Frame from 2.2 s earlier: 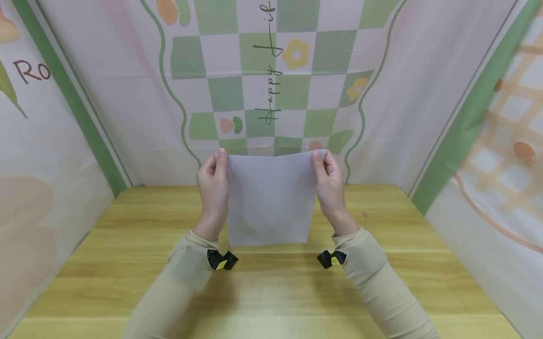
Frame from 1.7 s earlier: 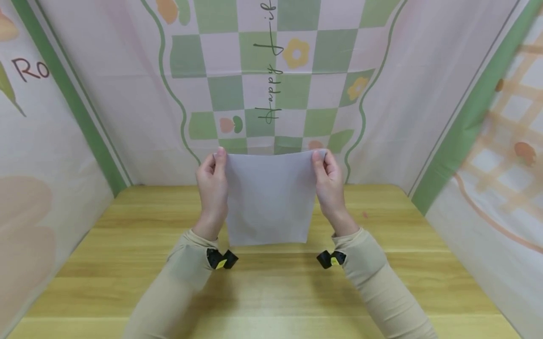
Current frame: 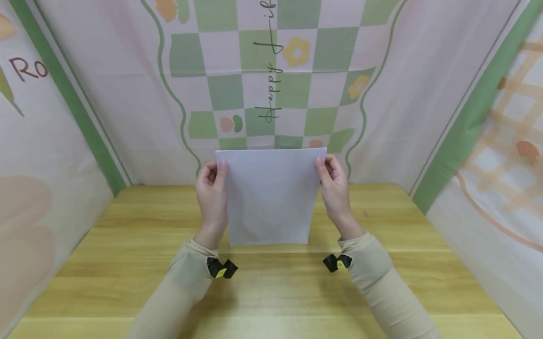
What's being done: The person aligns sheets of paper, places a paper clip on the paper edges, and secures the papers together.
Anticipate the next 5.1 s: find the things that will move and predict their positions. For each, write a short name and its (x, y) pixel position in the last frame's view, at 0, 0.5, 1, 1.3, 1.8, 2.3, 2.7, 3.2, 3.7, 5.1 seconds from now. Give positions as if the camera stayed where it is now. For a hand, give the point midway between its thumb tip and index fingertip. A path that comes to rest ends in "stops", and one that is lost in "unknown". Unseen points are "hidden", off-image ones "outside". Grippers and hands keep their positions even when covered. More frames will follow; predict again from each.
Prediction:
right hand: (328, 160) (333, 166) (334, 173) (334, 180) (333, 189) (338, 195) (347, 197) (356, 196) (362, 197) (376, 207)

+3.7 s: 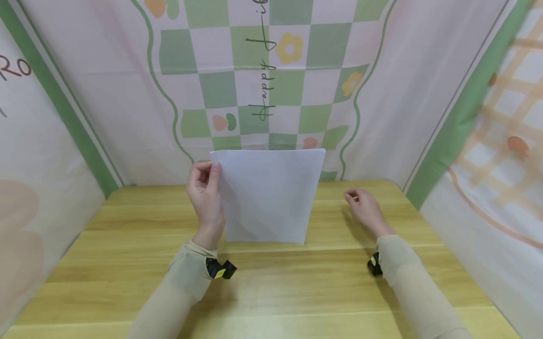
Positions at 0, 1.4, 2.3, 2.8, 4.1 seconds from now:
right hand: (357, 194) (371, 204) (374, 209) stops

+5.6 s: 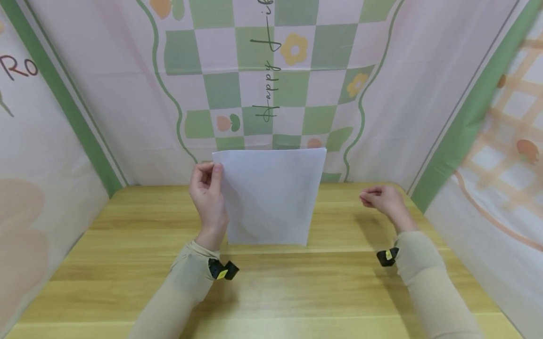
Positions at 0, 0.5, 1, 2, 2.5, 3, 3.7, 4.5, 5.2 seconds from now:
small pink paper clip: (361, 200) (357, 194) (353, 188) (345, 182) (341, 180) (331, 176) (317, 170) (293, 164) (276, 153)
right hand: (373, 194) (369, 187) (366, 181) (359, 175) (355, 174) (344, 172) (328, 166) (304, 159) (288, 147)

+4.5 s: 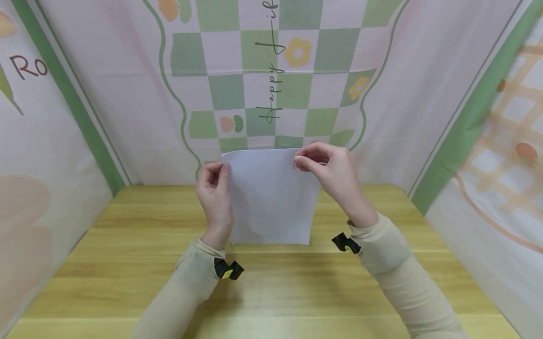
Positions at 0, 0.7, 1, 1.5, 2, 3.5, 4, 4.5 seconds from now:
small pink paper clip: (295, 164) (279, 153) (271, 152) (261, 149) (255, 146) (246, 147) stops
right hand: (306, 159) (291, 147) (284, 146) (273, 142) (268, 139) (257, 142) stops

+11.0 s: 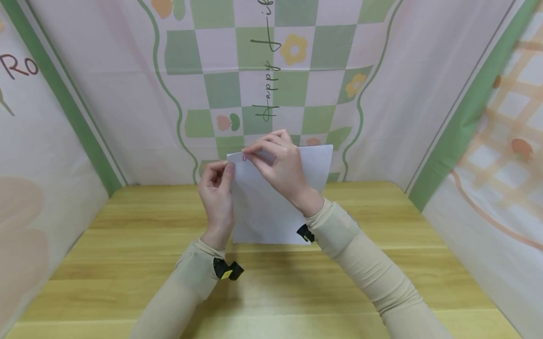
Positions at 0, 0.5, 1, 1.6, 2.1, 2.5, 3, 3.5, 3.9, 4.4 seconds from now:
right hand: (257, 153) (257, 152) (264, 149) (292, 146) (314, 140) (330, 138) (334, 149) (325, 167) (323, 175) (322, 182)

